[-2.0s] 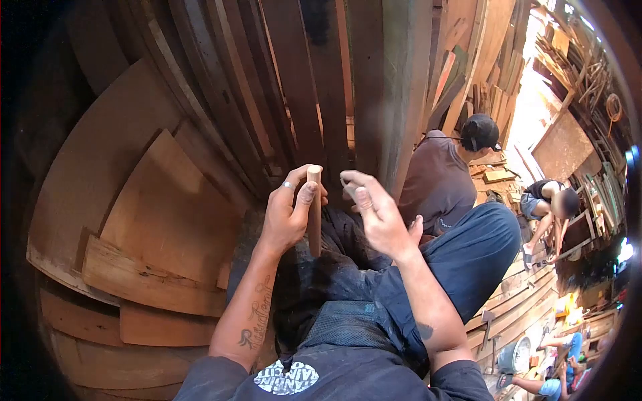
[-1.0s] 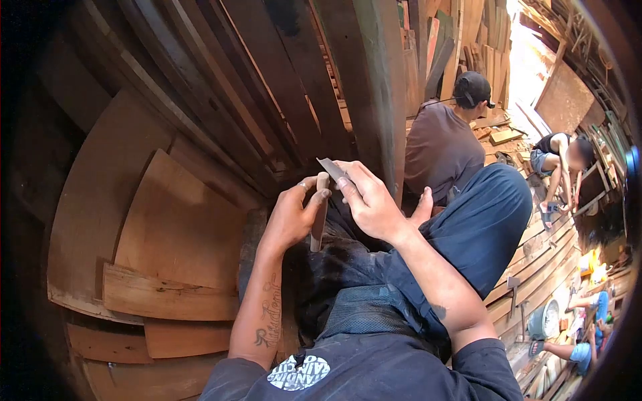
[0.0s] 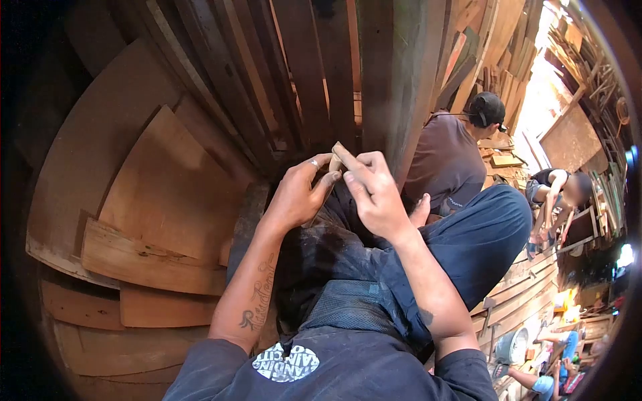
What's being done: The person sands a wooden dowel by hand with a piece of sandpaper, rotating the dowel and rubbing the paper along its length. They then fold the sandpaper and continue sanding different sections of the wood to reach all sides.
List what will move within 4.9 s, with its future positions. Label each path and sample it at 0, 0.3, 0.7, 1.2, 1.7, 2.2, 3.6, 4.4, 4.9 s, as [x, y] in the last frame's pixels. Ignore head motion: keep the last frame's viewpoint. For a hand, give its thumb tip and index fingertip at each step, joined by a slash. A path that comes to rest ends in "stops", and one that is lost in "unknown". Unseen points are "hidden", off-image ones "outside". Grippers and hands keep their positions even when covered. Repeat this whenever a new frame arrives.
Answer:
folded piece of sandpaper: [344, 156] [344, 156] [347, 152] [342, 157] [343, 153] [354, 153] [360, 139] [340, 117] [324, 148]
left hand: [335, 173]/[332, 156] [335, 169]/[336, 152] [335, 170]/[334, 160] [333, 171]/[332, 167] [338, 170]/[339, 169] [340, 172]/[340, 175] [336, 192]/[332, 185] [339, 178]/[331, 149] [308, 145]/[331, 166]
right hand: [347, 177]/[337, 148] [344, 175]/[338, 144] [351, 168]/[347, 142] [347, 172]/[343, 149] [353, 164]/[347, 149] [359, 160]/[352, 146] [368, 153]/[362, 135] [343, 138]/[339, 111] [330, 168]/[326, 150]

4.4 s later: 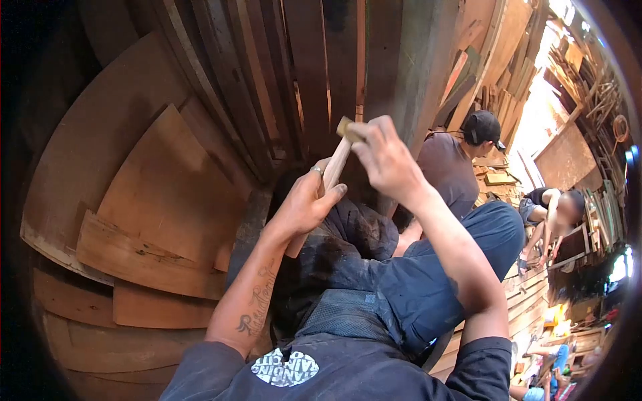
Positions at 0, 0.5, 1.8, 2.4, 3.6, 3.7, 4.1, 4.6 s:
light wooden dowel: [321, 190] [320, 192] [319, 186] [321, 192] [323, 189] [324, 187] [332, 183] [334, 176]
folded piece of sandpaper: [350, 131] [333, 160] [346, 176] [349, 164] [350, 154] [353, 154] [357, 150] [353, 162]
left hand: [344, 190]/[336, 161] [317, 156]/[336, 178] [323, 164]/[330, 148] [320, 169]/[338, 167] [326, 175]/[341, 160] [327, 177]/[343, 159] [333, 181]/[340, 149] [337, 178]/[339, 144]
right hand: [351, 152]/[349, 125] [337, 179]/[335, 162] [346, 175]/[347, 163] [359, 164]/[361, 163] [340, 177]/[344, 144] [342, 174]/[349, 142] [353, 163]/[364, 140] [352, 161]/[358, 142]

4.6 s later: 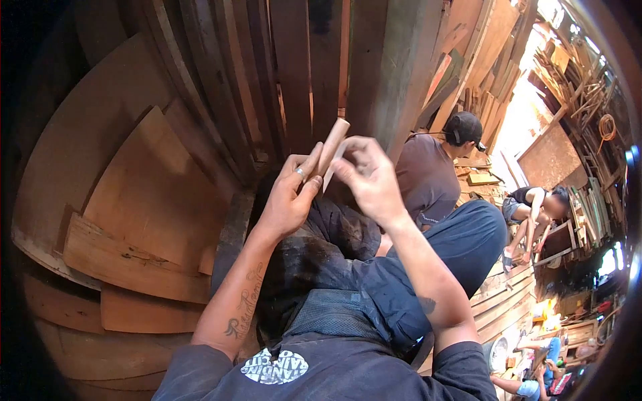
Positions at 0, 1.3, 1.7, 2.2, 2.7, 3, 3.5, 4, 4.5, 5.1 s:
light wooden dowel: [316, 177] [313, 176] [307, 177] [307, 178] [308, 180] [309, 181] [305, 181] [307, 182] [304, 185] [309, 185]
folded piece of sandpaper: [335, 163] [338, 163] [328, 164] [327, 157] [331, 151] [343, 140] [335, 147] [349, 133] [334, 153] [354, 139]
left hand: [320, 179]/[321, 146] [312, 168]/[317, 148] [305, 162]/[312, 145] [305, 162]/[314, 147] [307, 163]/[316, 148] [308, 163]/[316, 148] [308, 163]/[314, 148] [312, 166]/[316, 151] [311, 165]/[315, 151] [316, 169]/[320, 155]
right hand: [334, 162]/[340, 144] [329, 170]/[340, 143] [321, 180]/[323, 154] [331, 173]/[325, 152] [336, 168]/[329, 150] [345, 157]/[341, 136] [343, 161]/[336, 141] [349, 149]/[343, 131] [330, 169]/[331, 148] [346, 149]/[352, 124]

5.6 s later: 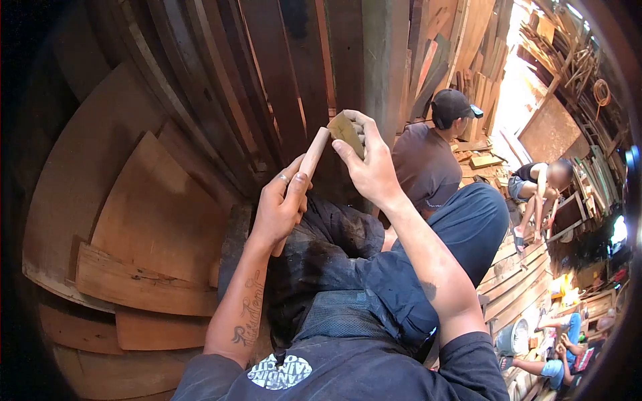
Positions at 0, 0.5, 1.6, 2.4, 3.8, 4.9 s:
folded piece of sandpaper: [346, 134] [320, 162] [326, 160] [322, 159] [330, 150] [331, 161]
left hand: [303, 173]/[305, 157] [295, 170]/[301, 153] [297, 171]/[306, 156] [299, 174]/[309, 160] [293, 183]/[308, 157] [292, 184]/[308, 184]
right hand: [336, 144]/[346, 115] [316, 175]/[314, 141] [314, 171]/[321, 138] [315, 171]/[318, 154] [319, 162]/[325, 138] [319, 175]/[327, 146]

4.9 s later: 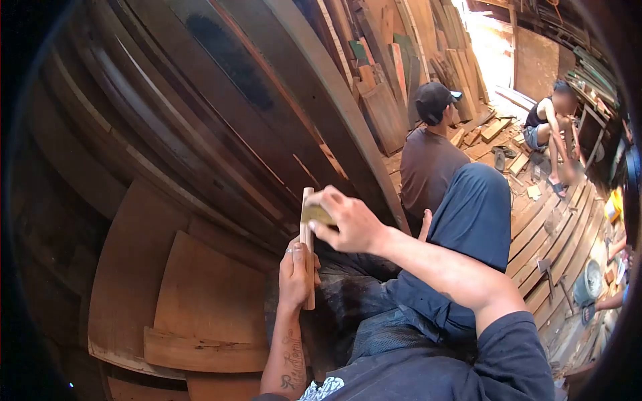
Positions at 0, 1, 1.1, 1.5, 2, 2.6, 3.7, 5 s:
folded piece of sandpaper: [318, 213] [316, 208] [309, 240] [311, 246] [316, 203] [311, 220] [314, 197] [301, 227]
left hand: [296, 241]/[312, 235] [292, 243]/[311, 245] [288, 243]/[308, 246] [290, 244]/[308, 244] [295, 244]/[314, 243] [292, 244]/[308, 238] [293, 244]/[306, 239] [287, 242]/[298, 236]
right hand: [313, 227]/[310, 202] [308, 220]/[309, 199] [308, 255]/[303, 235] [313, 259]/[304, 239] [311, 216]/[312, 195] [310, 234]/[306, 217] [314, 211]/[309, 187] [303, 242]/[290, 213]

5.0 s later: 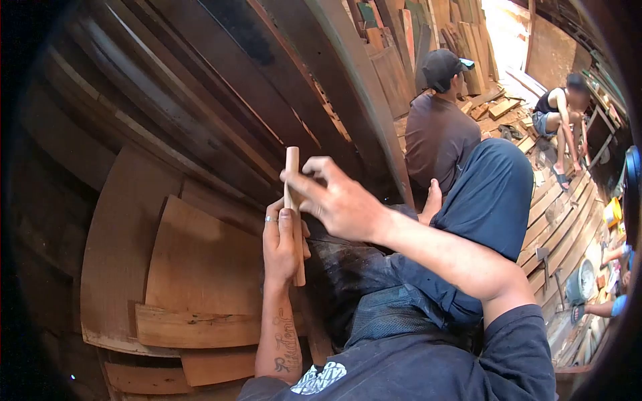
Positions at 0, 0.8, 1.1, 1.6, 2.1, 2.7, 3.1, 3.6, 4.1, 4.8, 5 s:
light wooden dowel: [295, 216] [299, 218] [297, 218] [304, 220] [301, 219] [308, 217] [310, 236] [324, 266] [334, 271] [333, 272] [328, 271]
folded piece of sandpaper: [301, 190] [306, 184] [304, 199] [317, 167] [302, 209] [309, 175] [313, 199] [334, 262] [362, 218] [368, 221] [352, 253]
left hand: [284, 208]/[296, 200] [288, 208]/[302, 202] [287, 208]/[300, 201] [294, 210]/[306, 202] [292, 212]/[302, 200] [297, 209]/[307, 196] [291, 228]/[309, 214] [310, 260]/[327, 249] [323, 266]/[337, 253] [323, 267]/[337, 256] [319, 266]/[333, 256]
right hand: [302, 207]/[289, 174] [306, 200]/[292, 166] [309, 213]/[290, 183] [315, 182]/[302, 149] [303, 226]/[286, 193] [310, 193]/[298, 157] [319, 220]/[299, 188] [340, 277]/[318, 254] [348, 233]/[352, 204] [350, 239]/[356, 212] [342, 268]/[342, 240]

